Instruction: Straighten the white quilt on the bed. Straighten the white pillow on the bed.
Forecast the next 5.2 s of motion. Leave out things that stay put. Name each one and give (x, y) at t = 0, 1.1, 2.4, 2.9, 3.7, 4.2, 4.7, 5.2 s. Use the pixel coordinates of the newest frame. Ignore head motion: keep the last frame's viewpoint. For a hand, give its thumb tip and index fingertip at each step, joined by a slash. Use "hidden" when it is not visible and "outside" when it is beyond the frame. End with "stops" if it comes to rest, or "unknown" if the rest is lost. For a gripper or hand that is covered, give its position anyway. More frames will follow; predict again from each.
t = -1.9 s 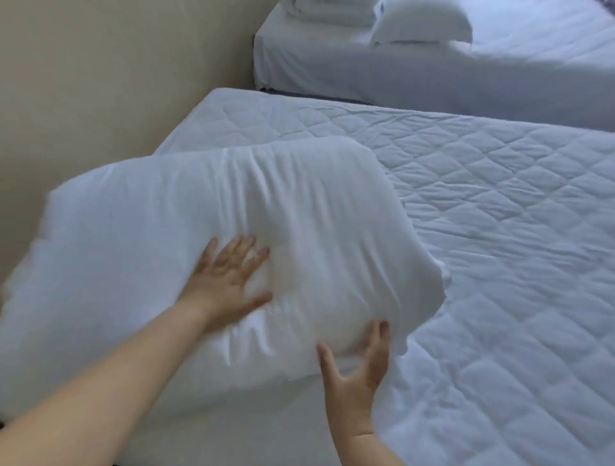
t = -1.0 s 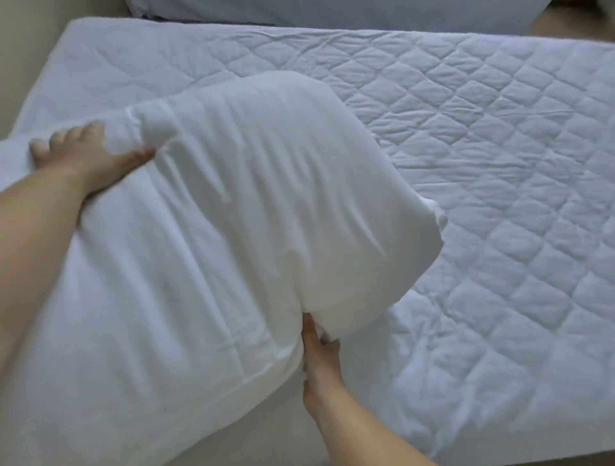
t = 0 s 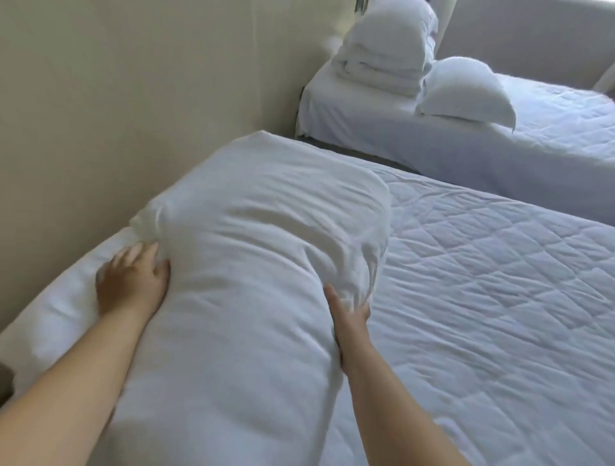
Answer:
folded white quilt: (231, 298) hidden (218, 244) (213, 256) stops

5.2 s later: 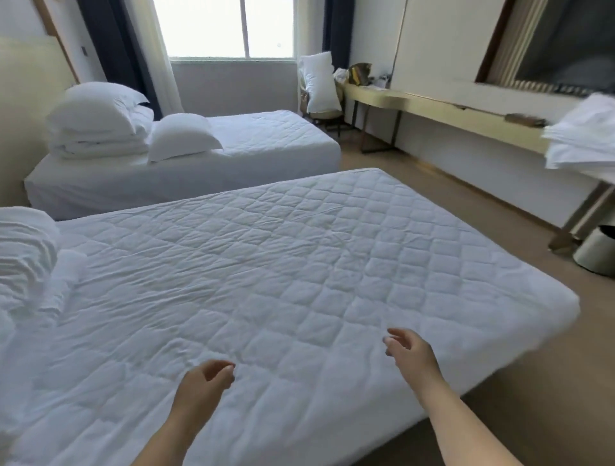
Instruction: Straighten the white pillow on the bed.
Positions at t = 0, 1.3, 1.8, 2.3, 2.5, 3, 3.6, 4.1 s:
left hand: (235, 368)/(237, 373) outside outside (579, 191)/(589, 187) (551, 177)/(558, 173) (479, 157)/(483, 154) (401, 131)/(404, 127) (353, 128)/(354, 124)
right hand: (385, 340)/(381, 331) outside outside outside outside (505, 142)/(505, 139) (420, 125)/(420, 124) (352, 117)/(351, 116)

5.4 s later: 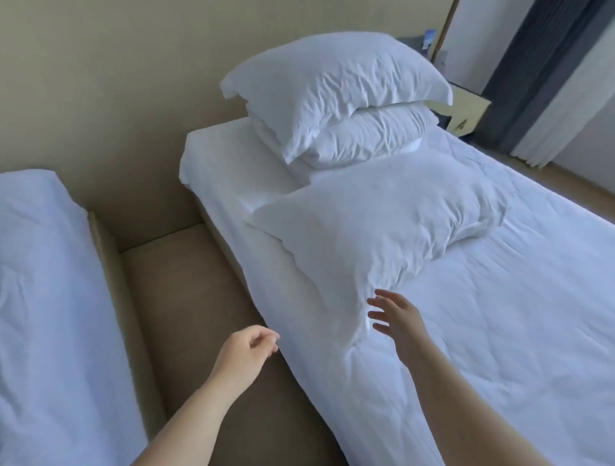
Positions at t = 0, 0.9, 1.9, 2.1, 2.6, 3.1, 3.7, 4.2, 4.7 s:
white pillow: (380, 221) (377, 214) (391, 199) (406, 176) (302, 5) outside outside outside outside
left hand: (272, 333)/(282, 338) (348, 174)/(340, 165) (378, 137)/(378, 134) (387, 107)/(390, 106) outside outside outside outside outside
right hand: (375, 298)/(372, 289) (411, 219)/(443, 241) (446, 194)/(468, 193) (492, 162)/(517, 158) outside outside outside outside outside

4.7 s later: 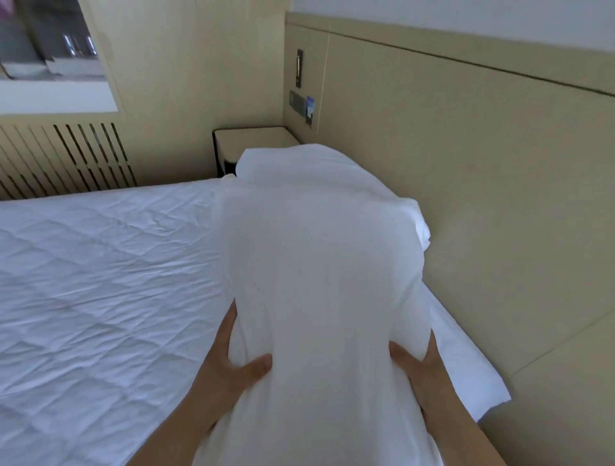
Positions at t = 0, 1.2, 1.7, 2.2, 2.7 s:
white pillow: (325, 331) (351, 179) (351, 171) (342, 169) (354, 174)
left hand: (279, 371)/(243, 293) (323, 165)/(295, 177) (318, 157)/(298, 143) (305, 142)/(280, 141) (327, 177)/(311, 190)
right hand: (382, 339)/(403, 305) (379, 153)/(390, 145) (375, 148)/(387, 138) (368, 138)/(379, 123) (325, 159)/(323, 141)

